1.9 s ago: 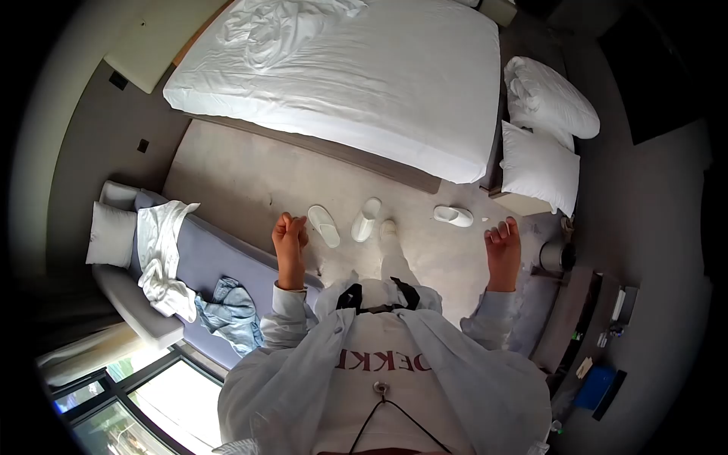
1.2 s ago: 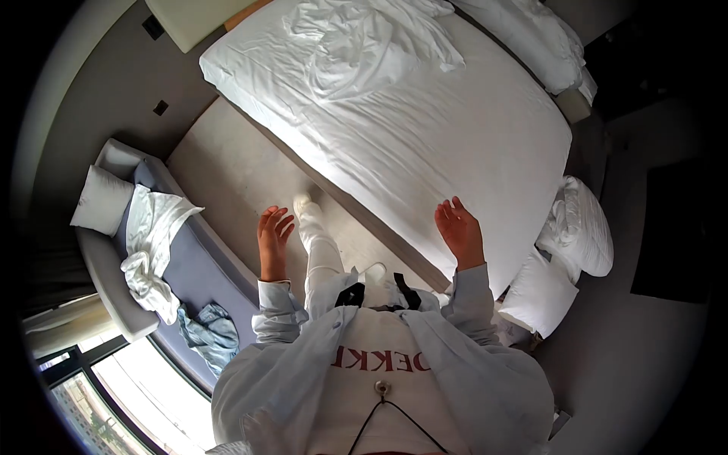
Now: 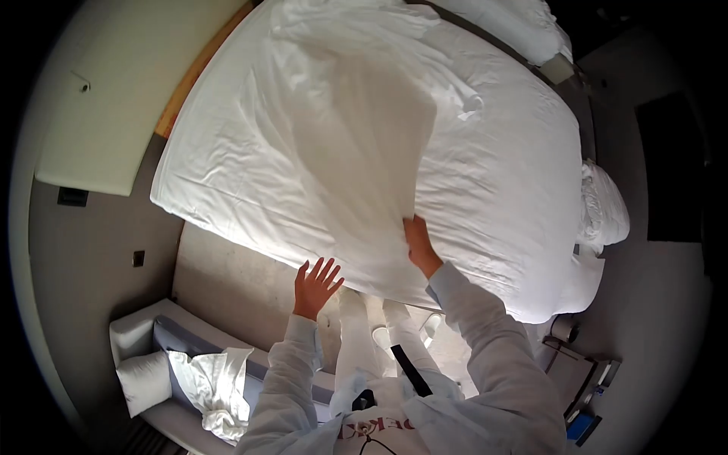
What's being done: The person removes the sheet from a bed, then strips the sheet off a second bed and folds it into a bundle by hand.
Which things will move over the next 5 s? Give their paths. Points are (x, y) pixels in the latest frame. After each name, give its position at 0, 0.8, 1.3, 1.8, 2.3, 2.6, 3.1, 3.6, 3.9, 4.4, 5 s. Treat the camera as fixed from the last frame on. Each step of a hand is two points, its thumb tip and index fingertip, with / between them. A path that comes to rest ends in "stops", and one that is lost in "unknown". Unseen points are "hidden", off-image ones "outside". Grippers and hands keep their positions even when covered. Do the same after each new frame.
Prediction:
crumpled white duvet cover: (358, 102) (504, 196) (456, 149) stops
white bed sheet: (381, 182) (381, 182) (381, 182) (317, 157) (310, 167) (308, 153) (297, 142) (282, 152) (274, 146) (297, 140) (306, 163)
left hand: (308, 263)/(325, 257) (523, 275)/(524, 271) (289, 292)/(295, 285) (200, 218)/(204, 226) (197, 217)/(200, 225) (190, 218)/(190, 229) (186, 218)/(185, 229) (188, 211)/(196, 226) (192, 194)/(198, 212) (203, 213)/(197, 217) (164, 185)/(169, 181)
right hand: (403, 220)/(395, 216) (604, 275)/(603, 272) (449, 261)/(438, 260) (302, 259)/(298, 266) (274, 261)/(272, 276) (267, 250)/(260, 257) (230, 235)/(217, 250) (224, 235)/(223, 244) (218, 201)/(216, 215) (332, 141)/(321, 147) (301, 248)/(289, 242)

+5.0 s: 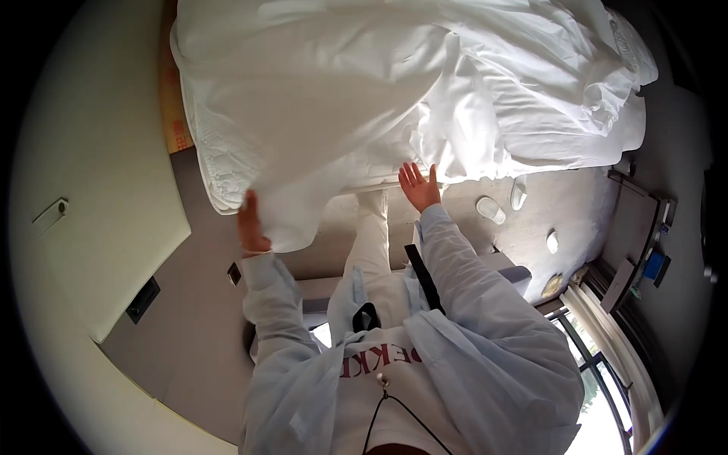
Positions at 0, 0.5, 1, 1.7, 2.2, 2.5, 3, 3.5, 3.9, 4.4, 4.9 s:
white bed sheet: (392, 74) (415, 96) (409, 13) (498, 46) (460, 67) (513, 77) (573, 87) (640, 143) (649, 163) (646, 155) (638, 139)
left hand: (250, 198)/(246, 188) (207, 226)/(194, 191) (53, 202)/(69, 179) (453, 102)/(453, 120) (441, 129)/(435, 137) (529, 148)/(523, 154) (599, 132)/(590, 131) (662, 143)/(649, 123) (658, 191)/(651, 192) (698, 223)/(695, 215) (665, 140)/(662, 139)
right hand: (435, 165)/(412, 163) (520, 208)/(510, 197) (628, 151)/(622, 149) (493, 135)/(484, 134) (523, 155)/(518, 150) (540, 185)/(537, 175) (568, 184)/(555, 170) (655, 222)/(653, 207) (668, 232)/(664, 216) (642, 206)/(637, 195) (633, 243)/(633, 233)

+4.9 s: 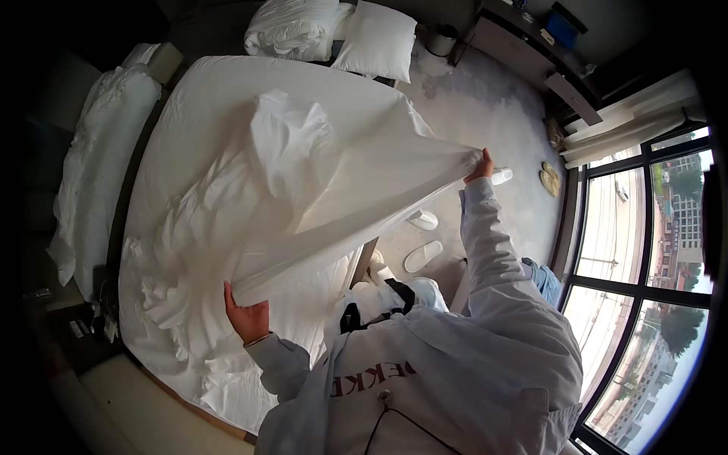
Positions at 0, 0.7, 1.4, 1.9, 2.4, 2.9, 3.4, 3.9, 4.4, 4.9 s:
white bed sheet: (284, 210) (223, 186) (291, 157) (302, 120) (221, 105) (240, 159) stops
left hand: (225, 282)/(233, 269) (148, 256)/(156, 250) (283, 130)/(293, 127) (272, 73)/(283, 70) (154, 107)/(147, 111) (287, 194)/(286, 194) (328, 90)/(336, 98) (432, 52)/(427, 61) outside/(455, 6) outside
right hand: (485, 149)/(471, 145) (315, 86)/(303, 88) (385, 138)/(364, 143) (440, 49)/(432, 48) outside (334, 77)/(330, 79) (435, 49)/(418, 43) (543, 80)/(538, 77) (541, 18)/(536, 16) outside

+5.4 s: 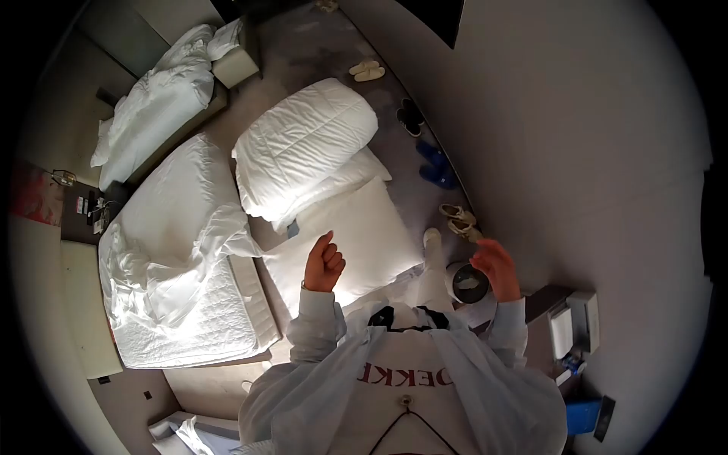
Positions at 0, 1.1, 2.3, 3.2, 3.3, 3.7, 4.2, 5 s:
white bed sheet: (171, 233) (171, 233) (171, 233) (171, 233) (171, 233) (171, 233) (171, 233) (120, 251)
left hand: (327, 234)/(322, 249) (317, 14)/(318, 15) (182, 58)/(186, 56) (115, 149)/(118, 145) (109, 161)/(111, 158) (84, 186)/(85, 184) (101, 219)/(102, 216) (115, 226)/(115, 223)
right hand: (490, 251)/(481, 244) outside (218, 14)/(216, 17) (117, 112)/(117, 114) (113, 121)/(113, 123) (95, 154)/(96, 156) (93, 213)/(95, 214) (106, 233)/(107, 231)

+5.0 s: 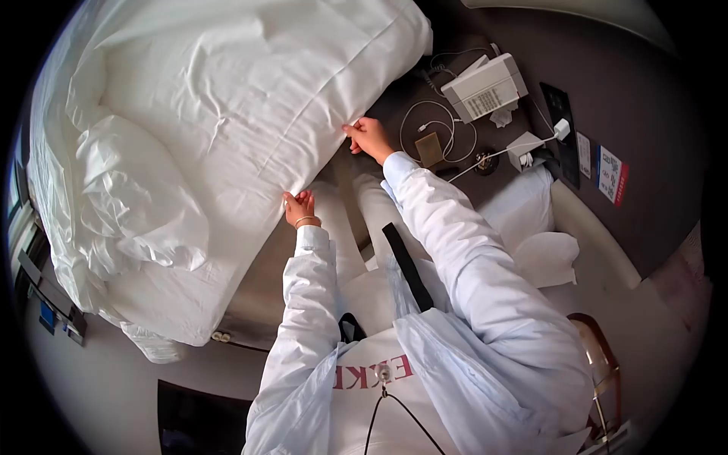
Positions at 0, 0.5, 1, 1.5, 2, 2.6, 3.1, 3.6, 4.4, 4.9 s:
white bed sheet: (210, 142) (161, 208) (157, 225) (152, 242) (162, 297) (180, 219) (224, 211) (209, 235) (157, 355) (87, 337)
left hand: (283, 192)/(296, 193) (194, 317)/(215, 320) (195, 266)/(195, 249) (236, 259)/(243, 244) (234, 285)/(227, 250) (185, 272)/(189, 253) (291, 263)/(288, 253) (246, 267)/(251, 246) (186, 410)/(176, 399) (99, 375)/(97, 371)
right hand: (344, 127)/(352, 135) (228, 204)/(244, 208) (285, 100)/(293, 77) (178, 78)/(179, 76) unknown

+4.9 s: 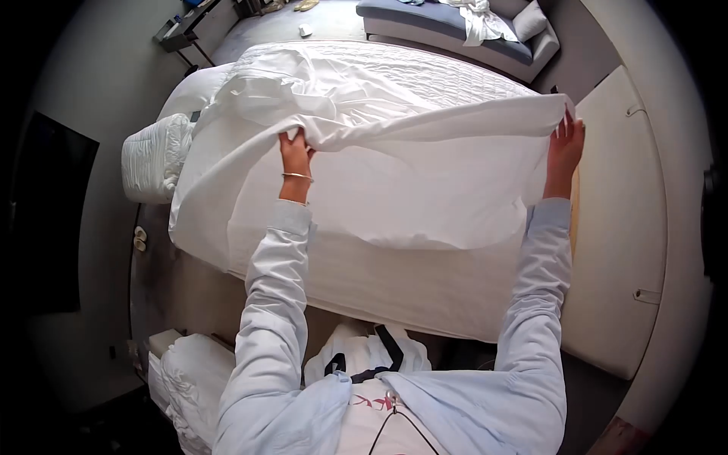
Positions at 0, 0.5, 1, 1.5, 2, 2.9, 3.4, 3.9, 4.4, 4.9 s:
white bed sheet: (353, 142) (300, 183) (241, 194) (238, 185) (229, 197) (156, 187) (145, 153) (148, 147) (156, 147) (221, 106)
left hand: (301, 128)/(291, 120) (282, 282)/(285, 282) (216, 270)/(231, 270) (190, 250)/(194, 251) (205, 273)/(207, 271) (128, 242)/(135, 233) (97, 191)/(103, 188) (110, 163)/(114, 163) (113, 134)/(118, 134) (158, 84)/(163, 85)
right hand: (582, 124)/(578, 118) (387, 232)/(387, 230) (243, 229)/(247, 235) (202, 235)/(201, 238) (222, 241)/(236, 247) (133, 211)/(134, 210) (133, 166)/(136, 163) (119, 186)/(125, 187) (120, 181)/(126, 180) (173, 79)/(181, 76)

